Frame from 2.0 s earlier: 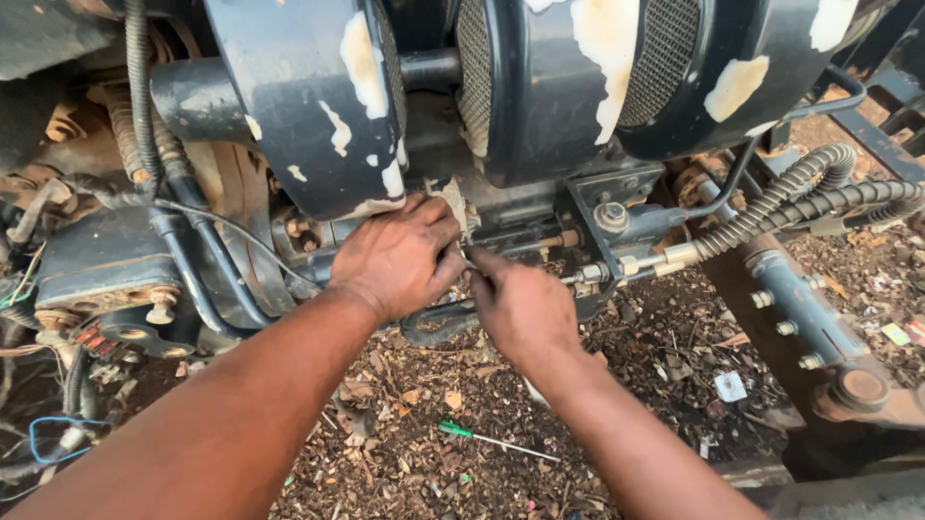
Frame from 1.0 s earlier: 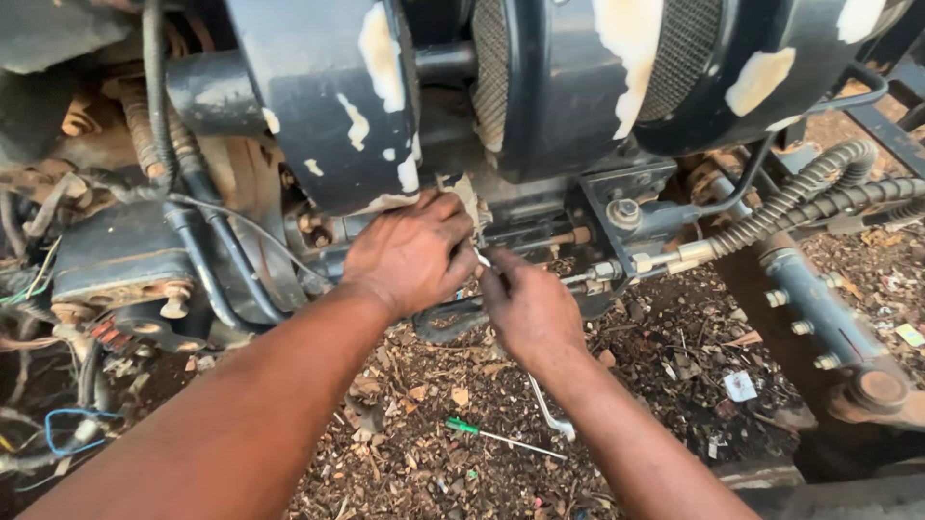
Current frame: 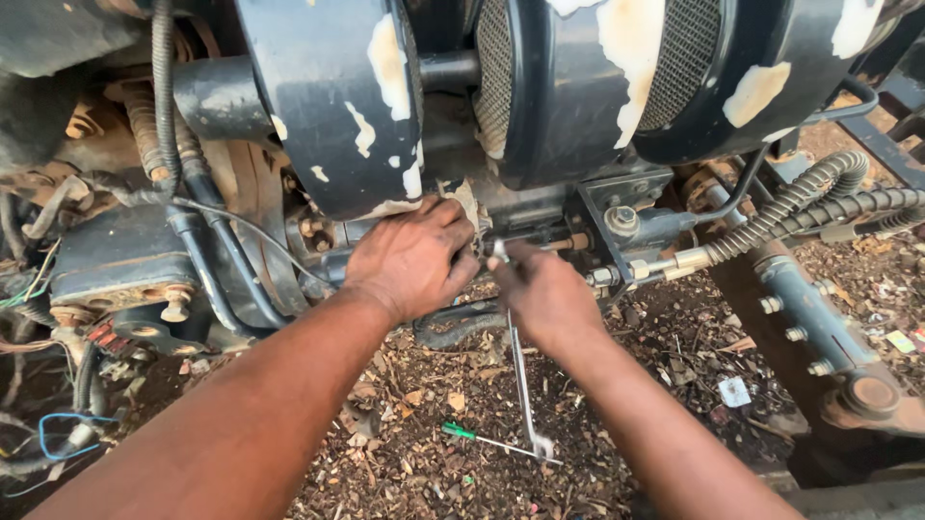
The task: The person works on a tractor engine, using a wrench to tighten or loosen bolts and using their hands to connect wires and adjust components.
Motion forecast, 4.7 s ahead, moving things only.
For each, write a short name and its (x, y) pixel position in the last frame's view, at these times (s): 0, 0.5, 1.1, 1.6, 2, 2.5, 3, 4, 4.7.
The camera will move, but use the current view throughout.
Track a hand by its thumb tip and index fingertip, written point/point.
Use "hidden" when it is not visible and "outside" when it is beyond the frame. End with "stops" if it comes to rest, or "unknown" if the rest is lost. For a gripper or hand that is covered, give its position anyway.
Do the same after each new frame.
silver combination wrench: (517, 354) (507, 311) (531, 350) (505, 311) (498, 334) (510, 355) (523, 372) (495, 321) (528, 333)
left hand: (472, 262)/(460, 242) (472, 260)/(460, 242) (472, 256)/(464, 238) (477, 257)/(464, 235) (474, 261)/(465, 233) (474, 261)/(463, 232) (475, 260)/(464, 233) (479, 259)/(468, 228) (487, 245)/(474, 227)
right hand: (502, 273)/(510, 254) (485, 278)/(480, 240) (485, 270)/(490, 272) (489, 278)/(485, 248) (486, 283)/(484, 246) (485, 279)/(480, 243) (484, 284)/(495, 267) (482, 280)/(485, 241) (507, 262)/(503, 242)

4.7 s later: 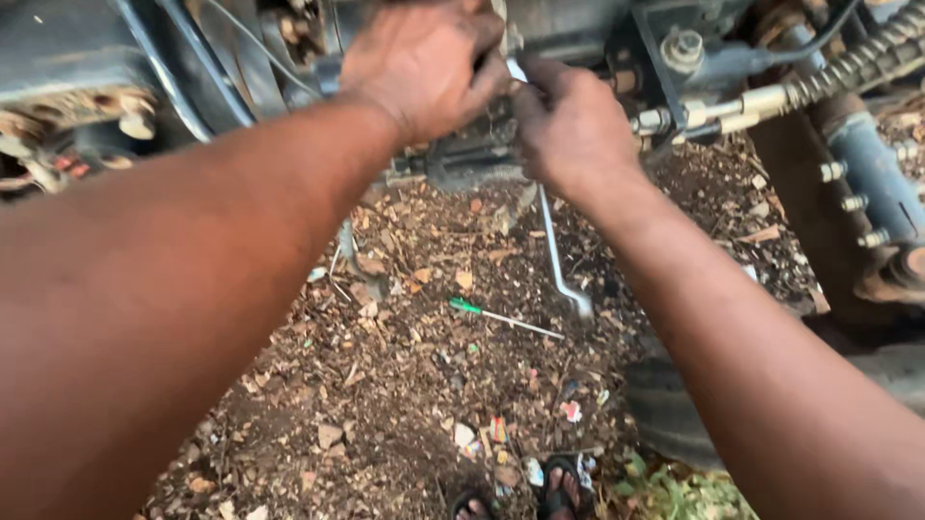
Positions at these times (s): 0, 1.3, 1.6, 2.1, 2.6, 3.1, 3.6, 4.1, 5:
silver combination wrench: (541, 191) (530, 156) (534, 154) (533, 215) (532, 166) (528, 157) (549, 198) (525, 162) (524, 170)
left hand: (501, 71)/(486, 50) (497, 76)/(486, 44) (498, 77)/(478, 52) (491, 83)/(479, 50) (488, 89)/(471, 55) (488, 91)/(470, 49) (483, 83)/(475, 42) (479, 87)/(458, 61) (488, 74)/(474, 38)
right hand: (525, 98)/(520, 76) (512, 118)/(503, 63) (512, 115)/(505, 58) (504, 111)/(500, 68) (503, 124)/(491, 72) (497, 118)/(487, 55) (496, 87)/(497, 61) (497, 112)/(481, 60) (496, 110)/(492, 58)

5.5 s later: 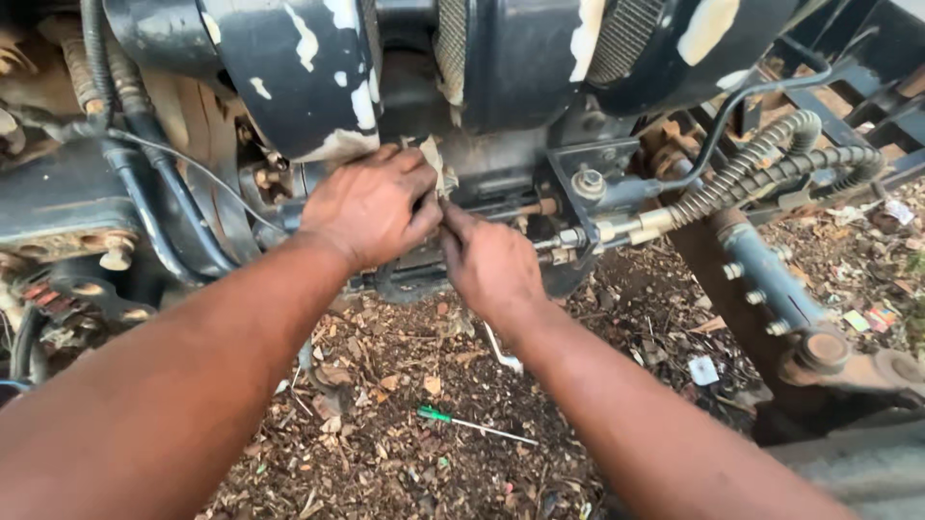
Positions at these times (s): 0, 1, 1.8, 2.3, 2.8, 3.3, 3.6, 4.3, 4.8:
silver combination wrench: (476, 292) (459, 274) (468, 205) (475, 155) (461, 192) (453, 199) (446, 209) (459, 190) (451, 205)
left hand: (432, 207)/(422, 179) (434, 202)/(407, 163) (437, 76)/(412, 74) (422, 104)/(391, 71) (407, 111)/(389, 67) (405, 117)/(395, 89) (408, 115)/(395, 88) (382, 111)/(400, 95) (385, 107)/(402, 94)
right hand: (442, 230)/(438, 193) (437, 221)/(430, 185) (440, 139)/(429, 108) (434, 119)/(435, 109) (429, 141)/(423, 108) (426, 147)/(416, 116) (422, 145)/(415, 117) (426, 144)/(418, 114) (416, 136)/(418, 118)

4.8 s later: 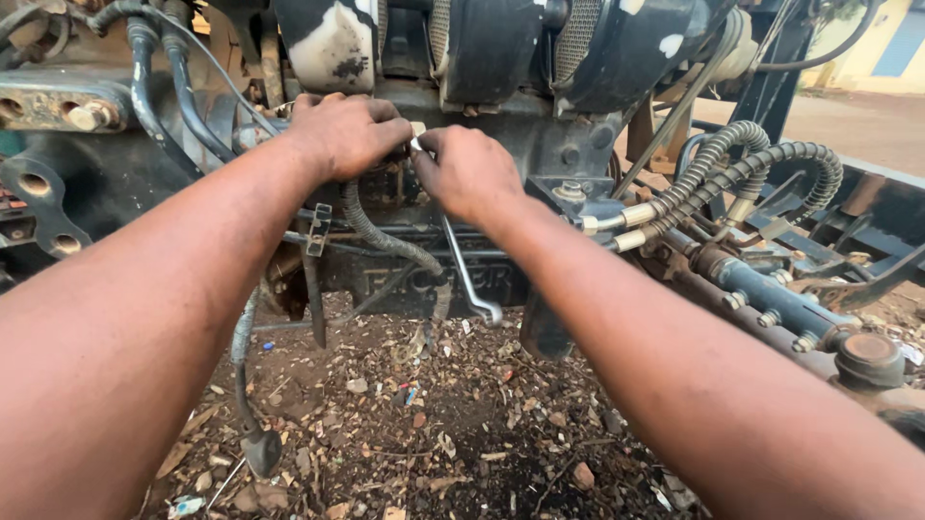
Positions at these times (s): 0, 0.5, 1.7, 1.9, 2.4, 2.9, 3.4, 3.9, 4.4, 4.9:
silver combination wrench: (449, 234) (475, 214) (446, 206) (455, 230) (445, 236) (467, 190) (463, 211) (453, 218) (468, 212) (458, 218)
left hand: (392, 141)/(409, 140) (392, 141)/(408, 138) (395, 134)/(399, 130) (393, 134)/(398, 133) (386, 141)/(401, 138) (392, 136)/(404, 136) (394, 137)/(405, 138) (390, 141)/(404, 137) (394, 134)/(405, 136) (410, 136)/(403, 123)
right hand: (419, 155)/(421, 149) (435, 147)/(444, 154) (416, 149)/(427, 158) (422, 160)/(423, 147) (412, 151)/(414, 137) (422, 120)/(422, 114) (423, 149)/(419, 126) (420, 165)/(415, 136) (424, 143)/(435, 162) (428, 160)/(421, 131)

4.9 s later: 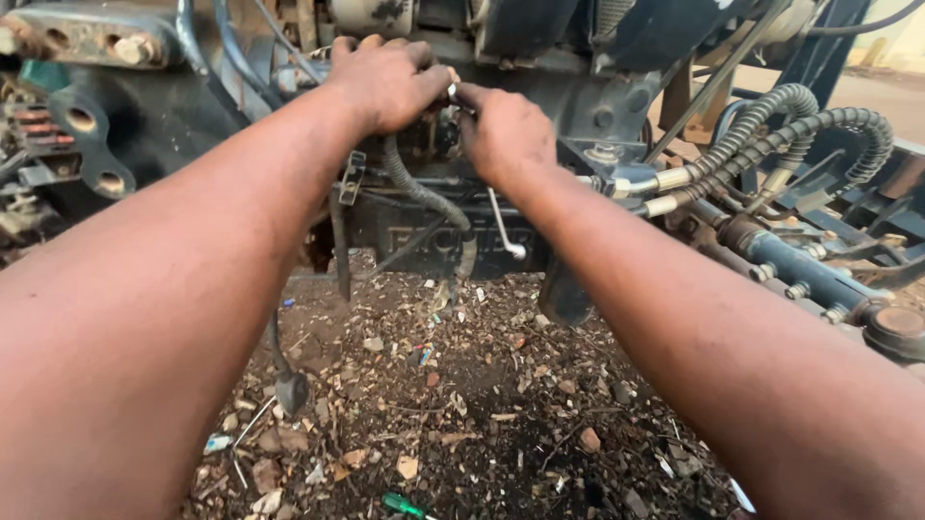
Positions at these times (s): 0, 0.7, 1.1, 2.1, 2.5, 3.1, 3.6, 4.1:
silver combination wrench: (487, 181) (515, 156) (500, 176) (529, 113) (484, 180) (514, 159) (508, 179) (499, 187)
left hand: (444, 94)/(436, 82) (439, 114)/(438, 65) (436, 121)/(438, 66) (411, 151)/(358, 36) stops
right hand: (460, 119)/(454, 90) (461, 95)/(461, 108) (465, 112)/(465, 102) (458, 95)/(465, 117) (459, 122)/(459, 100) (459, 98)/(464, 108) (466, 110)/(470, 108) (454, 107)/(463, 101)

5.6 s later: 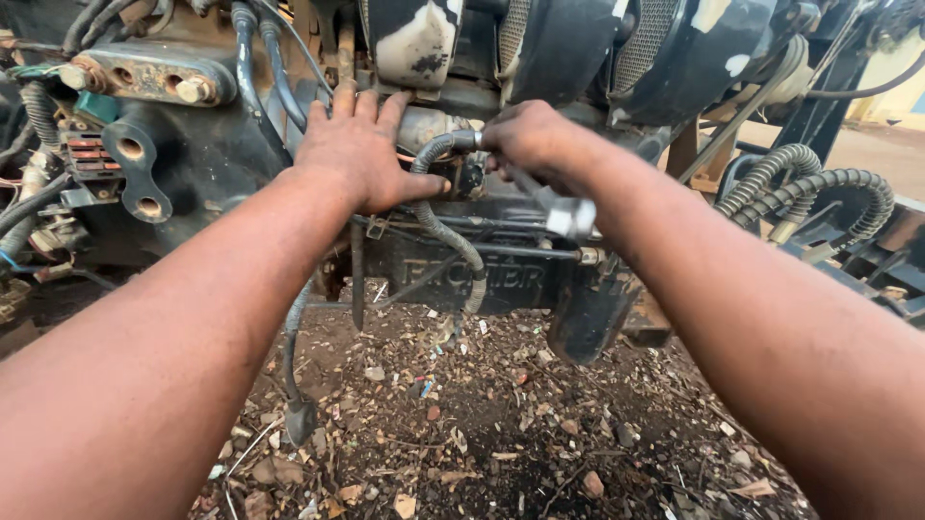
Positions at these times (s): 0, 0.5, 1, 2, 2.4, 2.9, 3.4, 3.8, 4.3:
silver combination wrench: (532, 188) (564, 201) (524, 250) (510, 217) stops
left hand: (441, 186)/(396, 89) (443, 185)/(398, 88) (442, 179)/(396, 90) (454, 144)/(470, 123) (454, 151)/(465, 130) (457, 152)/(463, 132) (460, 155)/(458, 139) (456, 146)/(468, 121) (456, 147)/(466, 125)
right hand: (482, 138)/(480, 147) (521, 134)/(529, 145) (491, 186)/(498, 175) (480, 204)/(486, 192) stops

